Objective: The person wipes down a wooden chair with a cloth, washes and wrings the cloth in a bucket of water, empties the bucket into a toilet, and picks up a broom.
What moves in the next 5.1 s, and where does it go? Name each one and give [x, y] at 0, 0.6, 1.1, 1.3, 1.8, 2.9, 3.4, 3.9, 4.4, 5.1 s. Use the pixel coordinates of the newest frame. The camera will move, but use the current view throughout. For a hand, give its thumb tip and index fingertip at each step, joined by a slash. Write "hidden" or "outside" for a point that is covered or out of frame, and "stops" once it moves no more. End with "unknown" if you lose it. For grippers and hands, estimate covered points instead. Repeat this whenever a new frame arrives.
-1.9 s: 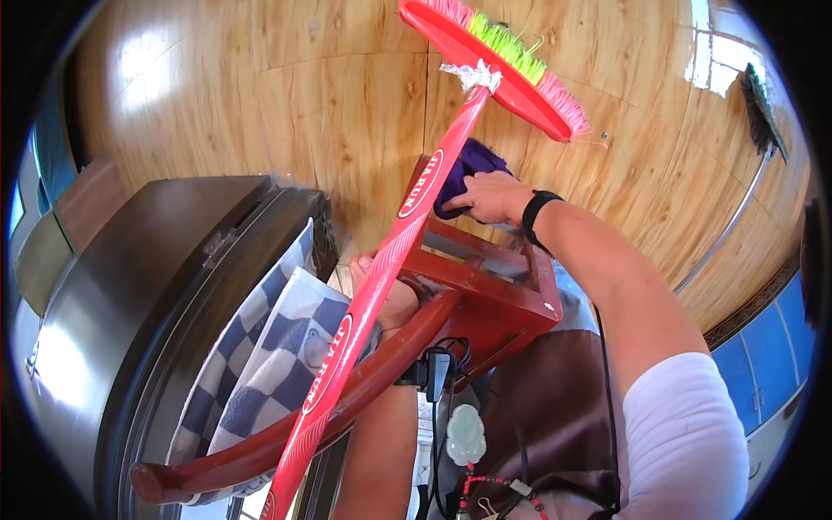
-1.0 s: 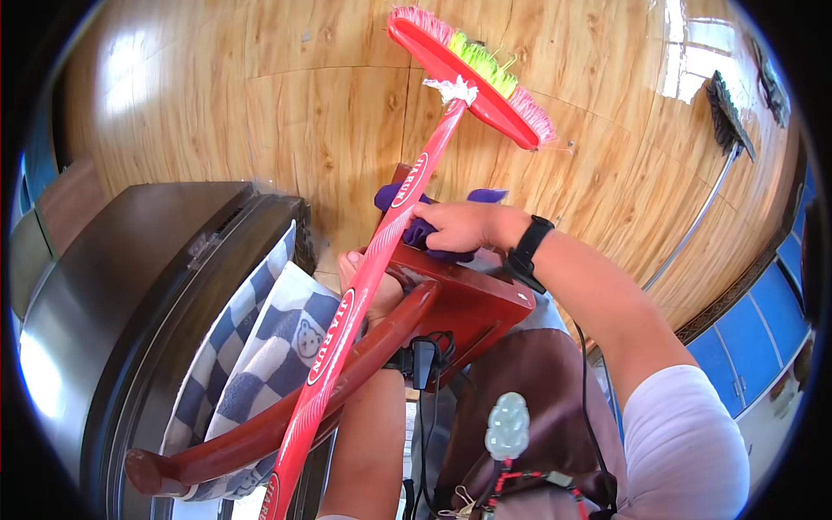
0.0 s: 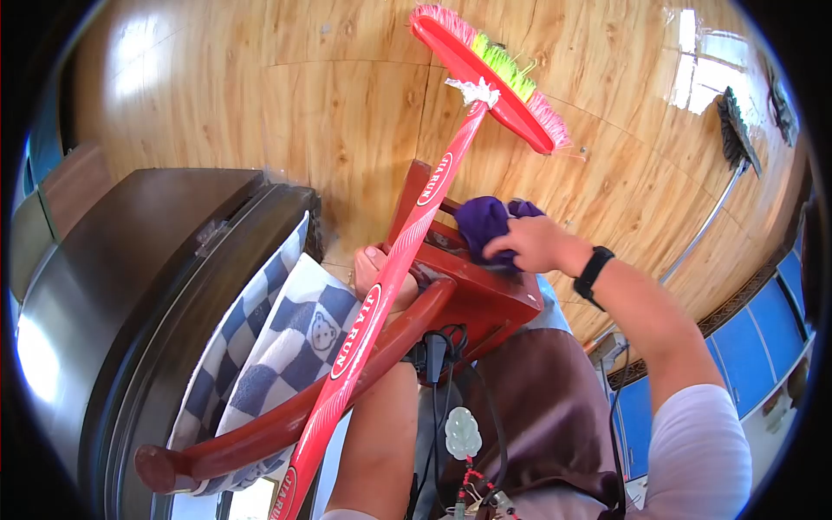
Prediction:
purple cloth: [489, 224] [519, 222] [555, 193] [458, 209] [459, 183] [455, 232] [395, 242] [439, 258] [580, 339] [453, 381]
right hand: [519, 252]/[491, 251] [527, 268]/[504, 271] [524, 239]/[504, 232] [469, 250]/[441, 246] [472, 221]/[445, 223] [477, 263]/[443, 248] [413, 283]/[392, 273] [462, 283]/[438, 281] [580, 327]/[611, 287] [437, 392]/[455, 379]

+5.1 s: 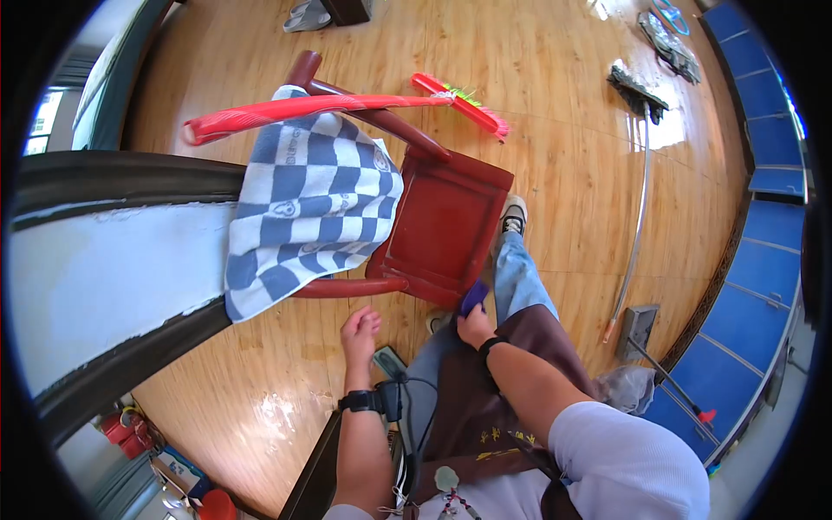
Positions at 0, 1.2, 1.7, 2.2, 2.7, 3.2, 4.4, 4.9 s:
purple cloth: [473, 298] [588, 295] [505, 445] outside outside outside outside outside
left hand: [367, 312]/[369, 304] [477, 469]/[476, 461] outside outside outside outside outside outside
right hand: [460, 312]/[475, 302] [579, 319]/[572, 303] [494, 472]/[482, 456] outside outside outside outside outside

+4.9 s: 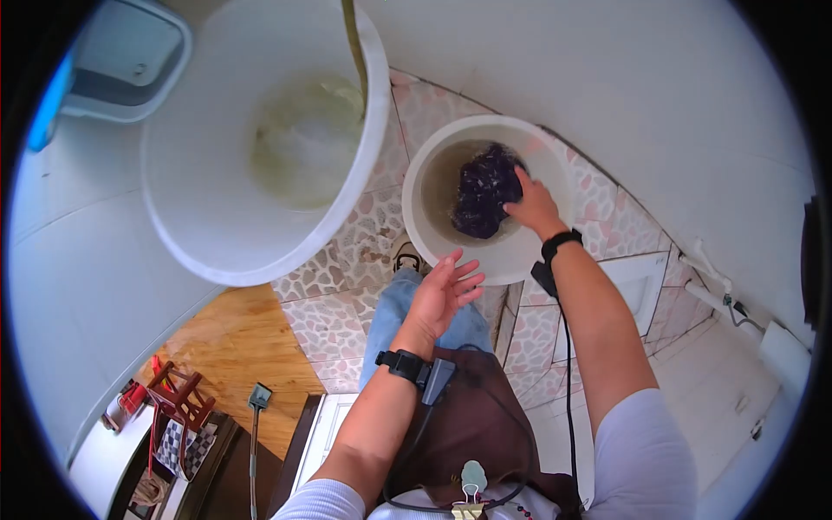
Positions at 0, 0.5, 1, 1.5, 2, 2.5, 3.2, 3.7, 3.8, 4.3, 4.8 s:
purple cloth: [486, 191] [468, 206] [481, 206] [492, 190] [465, 189] [484, 189] [498, 183] [478, 182] [475, 183] [468, 185] [510, 219]
left hand: [448, 255]/[461, 248] [445, 210]/[444, 220] [460, 195]/[478, 198] [481, 186]/[480, 195] [443, 186]/[430, 198] [471, 181]/[488, 194] [458, 193]/[447, 181] [496, 218]/[504, 194] [487, 208]/[478, 173] [441, 188]/[435, 209] [495, 194]/[506, 203]
right hand: [506, 204]/[518, 168] [474, 198]/[480, 189] [471, 218]/[480, 220] [495, 178]/[504, 183] [470, 198]/[475, 183] [469, 222]/[479, 219] [549, 186]/[548, 196] [479, 231]/[479, 190] [498, 222]/[495, 193] [523, 215]/[507, 211] [578, 311]/[564, 307]

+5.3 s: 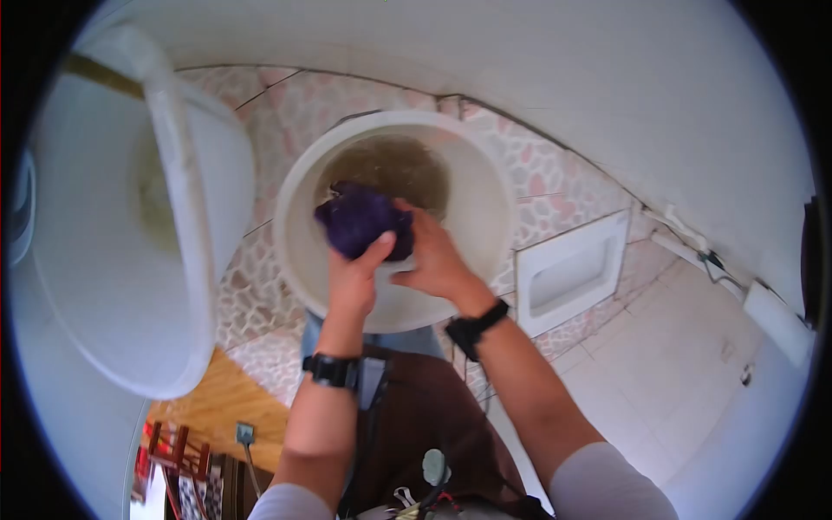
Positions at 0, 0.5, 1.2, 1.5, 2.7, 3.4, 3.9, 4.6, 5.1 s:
purple cloth: [363, 222] [383, 204] [398, 278] [444, 408] [527, 482] [539, 434] outside [432, 412] [374, 304]
left hand: [389, 231]/[377, 204] [357, 239]/[336, 230] [366, 253]/[395, 264] [395, 279]/[437, 298] outside/[500, 437] [576, 488]/[543, 424] outside/[557, 515] [476, 447]/[417, 353] [418, 366]/[346, 286]
right hand: [399, 267]/[401, 202] [429, 206]/[438, 182] [428, 333]/[417, 286] [486, 485]/[467, 492] [584, 422]/[586, 357] [610, 354]/[603, 229] [714, 449]/[650, 421] [378, 367]/[392, 331] [359, 297]/[384, 260]

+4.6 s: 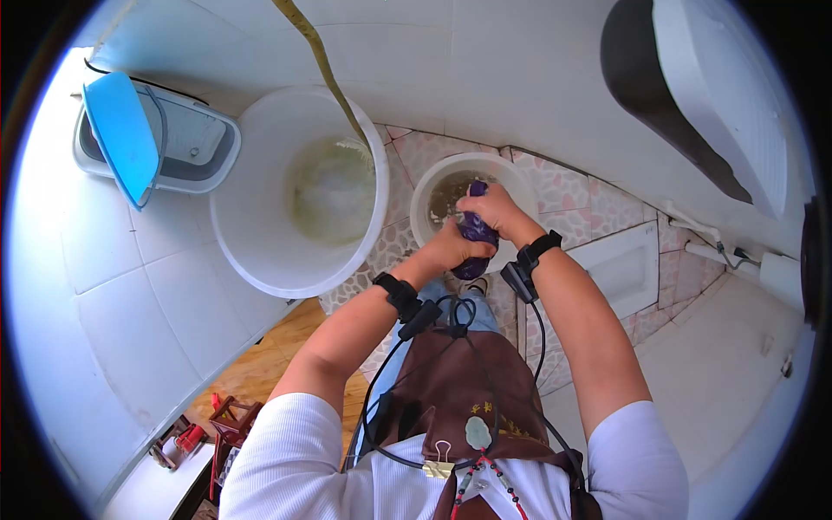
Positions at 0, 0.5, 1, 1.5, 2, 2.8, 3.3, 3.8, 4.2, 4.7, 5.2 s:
purple cloth: [476, 234] [462, 233] [429, 241] [418, 248] [475, 247] [598, 298] [624, 285] [632, 278] [622, 274] [597, 268] [586, 279]
small white bucket with wire handle: [473, 211] [473, 211] [473, 211] [477, 208] [538, 267] [600, 327] [613, 326] [613, 327] [597, 323] [589, 320] [599, 307]
left hand: [492, 246]/[473, 223] [478, 262]/[446, 224] [435, 240]/[438, 241] [428, 251]/[427, 243] [490, 256]/[489, 247] [628, 318]/[623, 305] [651, 304]/[644, 296] [657, 299]/[652, 292] [649, 292]/[641, 287] [622, 287]/[611, 279] [612, 301]/[597, 280]
right hand: [458, 198]/[463, 197] [452, 223]/[464, 211] [478, 276]/[480, 249] [478, 264]/[478, 264] [515, 311]/[512, 310] [586, 356]/[585, 350] [609, 346]/[611, 338] [620, 337]/[621, 327] [609, 332]/[610, 322] stops

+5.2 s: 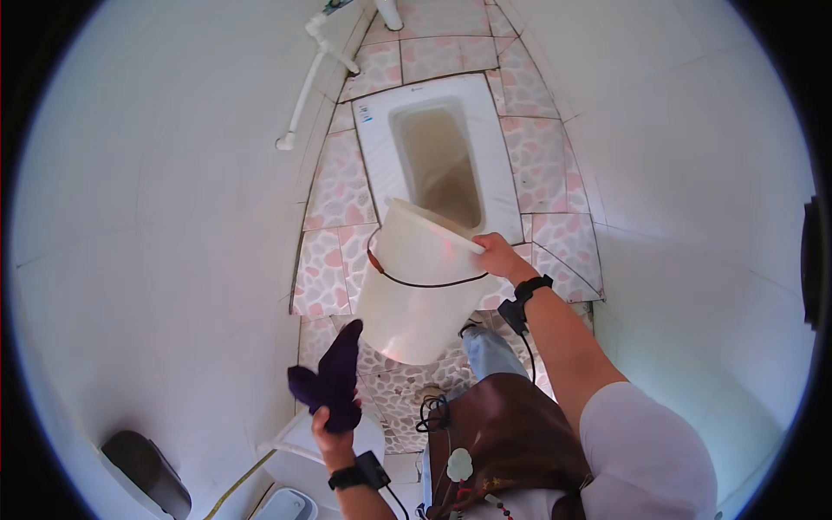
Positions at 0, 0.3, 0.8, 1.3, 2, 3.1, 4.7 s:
purple cloth: [331, 382] [307, 406] [299, 440] [316, 498] [380, 514] [380, 514] hidden
small white bucket with wire handle: [422, 282] [401, 276] [352, 310] [353, 397] [366, 503] [373, 413] hidden
left hand: [323, 405]/[328, 377] [304, 433]/[305, 398] [300, 468]/[296, 432] outside/[302, 506] outside [491, 516]/[492, 512] outside
right hand: [474, 256]/[468, 249] [487, 263]/[472, 247] [442, 302]/[427, 286] [376, 418]/[373, 406] [409, 506]/[408, 508] [396, 423]/[391, 417] outside

